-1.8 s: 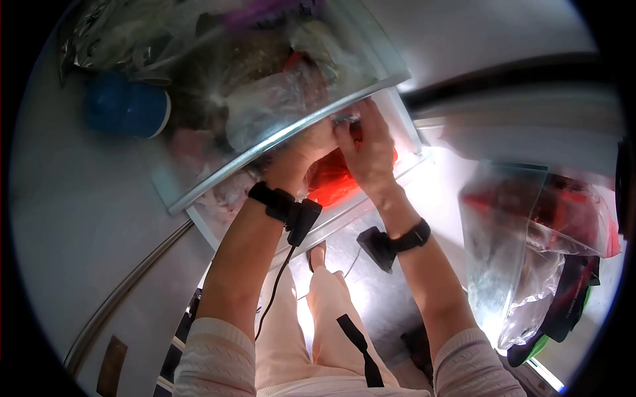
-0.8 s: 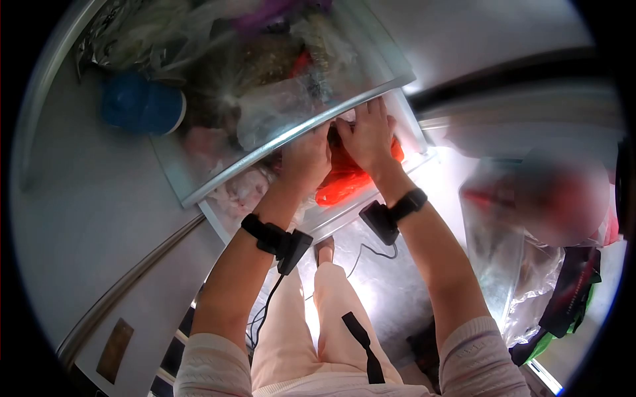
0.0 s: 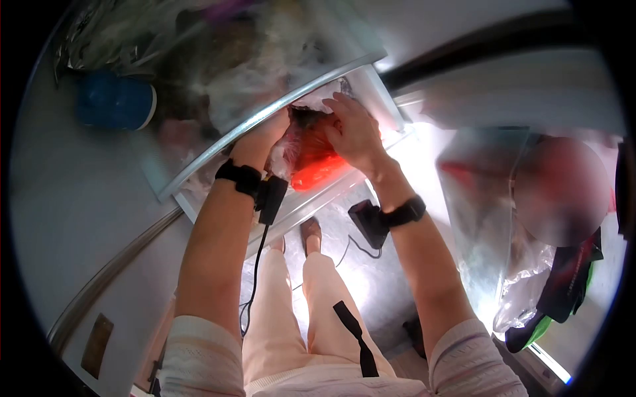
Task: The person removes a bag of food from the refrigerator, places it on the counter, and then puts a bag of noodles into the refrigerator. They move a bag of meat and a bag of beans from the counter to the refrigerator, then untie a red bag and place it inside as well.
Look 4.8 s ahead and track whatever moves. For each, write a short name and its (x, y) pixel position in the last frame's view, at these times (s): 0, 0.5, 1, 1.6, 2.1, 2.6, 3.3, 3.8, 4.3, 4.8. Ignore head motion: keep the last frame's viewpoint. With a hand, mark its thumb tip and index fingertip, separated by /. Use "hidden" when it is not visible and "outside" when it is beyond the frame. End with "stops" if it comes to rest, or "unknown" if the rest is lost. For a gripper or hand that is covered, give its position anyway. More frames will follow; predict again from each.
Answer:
red plastic bag with handles: hidden outside outside outside outside outside outside outside (352, 374) (388, 342)
clear knotted bag of brown food: hidden hidden outside outside outside outside outside outside (243, 386) (260, 199)
left hand: (281, 105)/(281, 91) (256, 268)/(256, 243) (219, 392)/(209, 384) outside outside outside outside outside outside/(220, 387) (251, 205)/(247, 189)
right hand: (333, 126)/(328, 101) (336, 285)/(326, 278) (281, 365)/(269, 356) outside/(227, 392) outside outside outside outside (369, 386)/(365, 369) (400, 356)/(404, 340)

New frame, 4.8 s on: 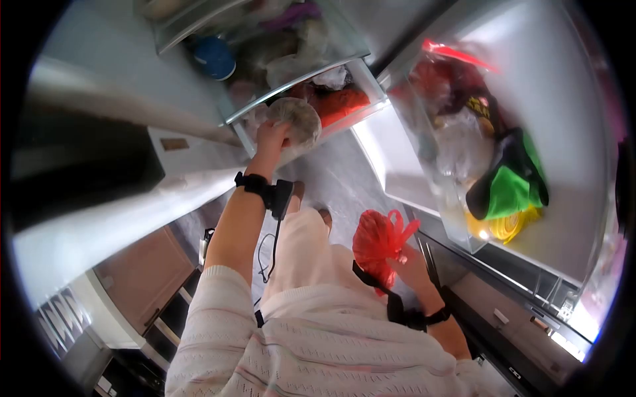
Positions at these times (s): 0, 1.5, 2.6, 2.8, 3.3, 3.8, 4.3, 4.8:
red plastic bag with handles: (379, 246) (290, 117) (271, 82) (275, 106) (271, 164) (317, 229) (246, 295) (164, 373)
left hand: (289, 119)/(286, 117) (290, 121)/(285, 103) (261, 70)/(256, 64) (269, 83)/(265, 75) (275, 127)/(274, 120) (313, 208)/(308, 196) (228, 289)/(222, 280) (153, 368)/(149, 360)
right hand: (389, 257)/(392, 242) (311, 119)/(302, 104) (269, 64)/(268, 52) (272, 73)/(273, 58) (287, 124)/(288, 111) (326, 189)/(319, 183) (236, 274)/(222, 266) (149, 358)/(139, 359)

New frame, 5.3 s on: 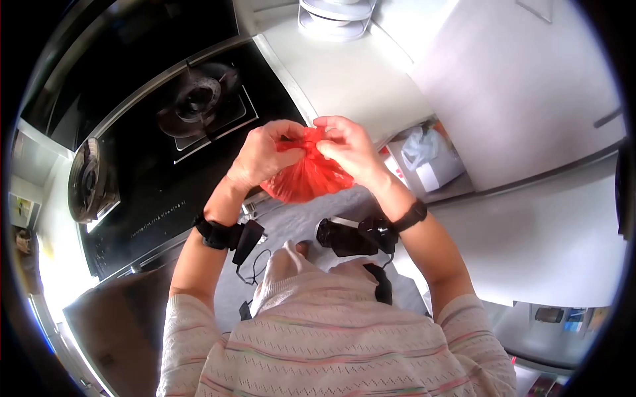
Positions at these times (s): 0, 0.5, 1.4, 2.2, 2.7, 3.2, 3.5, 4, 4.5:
red plastic bag with handles: (307, 174) (297, 151) (297, 143) (305, 148) (308, 148) (308, 151) (310, 141) (313, 128) (305, 116)
left hand: (302, 154)/(307, 139) (289, 127)/(288, 118) (295, 116)/(298, 110) (298, 121)/(296, 115) (296, 119)/(297, 110) (297, 117)/(298, 111) (302, 122)/(301, 115) (295, 89)/(300, 95) (302, 35)/(316, 31)
right hand: (320, 143)/(315, 124) (304, 119)/(301, 110) (303, 116)/(307, 108) (307, 110)/(313, 107) (310, 110)/(312, 109) (310, 111)/(312, 110) (316, 106)/(318, 106) (328, 96)/(328, 92) (328, 93)/(331, 91)

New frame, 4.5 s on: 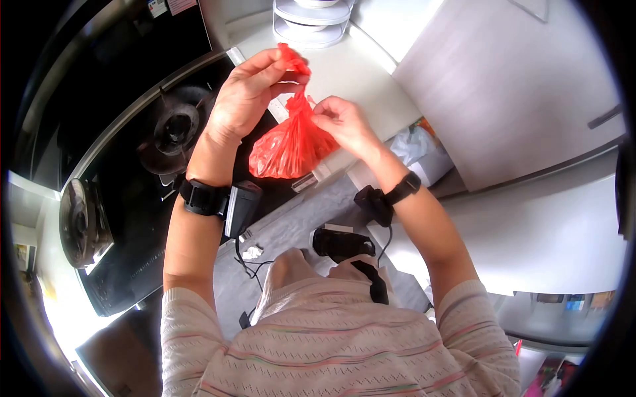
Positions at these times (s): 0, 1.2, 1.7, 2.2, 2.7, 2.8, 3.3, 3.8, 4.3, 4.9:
red plastic bag with handles: (292, 147) (300, 146) (325, 143) (328, 149) (321, 150) (317, 150) (326, 146) (330, 152) (311, 147) (299, 150)
handful of small round brown dried fruits: hidden hidden hidden hidden hidden hidden hidden hidden (268, 108) (256, 124)
left hand: (281, 61)/(297, 53) (271, 91)/(269, 102) (306, 164)/(303, 161) (314, 144)/(315, 140) (307, 146)/(308, 143) (306, 135)/(310, 132) (322, 146)/(319, 145) (316, 133)/(320, 126) (275, 108)/(271, 103) (252, 147)/(263, 135)
right hand: (313, 114)/(316, 112) (342, 120)/(337, 114) (372, 100)/(353, 106) (379, 103)/(357, 104) (386, 110)/(363, 111) (386, 112)/(364, 114) (383, 120)/(362, 123) (383, 120)/(363, 122) (377, 137)/(366, 127) (320, 138)/(317, 123)

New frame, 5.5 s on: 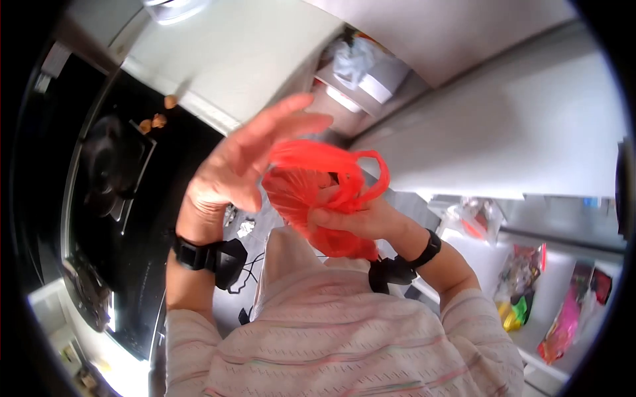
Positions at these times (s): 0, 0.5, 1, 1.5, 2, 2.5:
red plastic bag with handles: (320, 200) (452, 261) (465, 284) (467, 258) (473, 246) (485, 276)
left hand: (293, 212)/(324, 112) (446, 277)/(451, 250) (466, 282)/(466, 276) (461, 257)/(456, 254) (475, 251)/(470, 252) (485, 267)/(480, 262)
right hand: (316, 213)/(308, 205) (472, 239)/(465, 230) (476, 289)/(483, 275) (459, 269)/(459, 267) (461, 268)/(458, 268) (497, 275)/(493, 273)

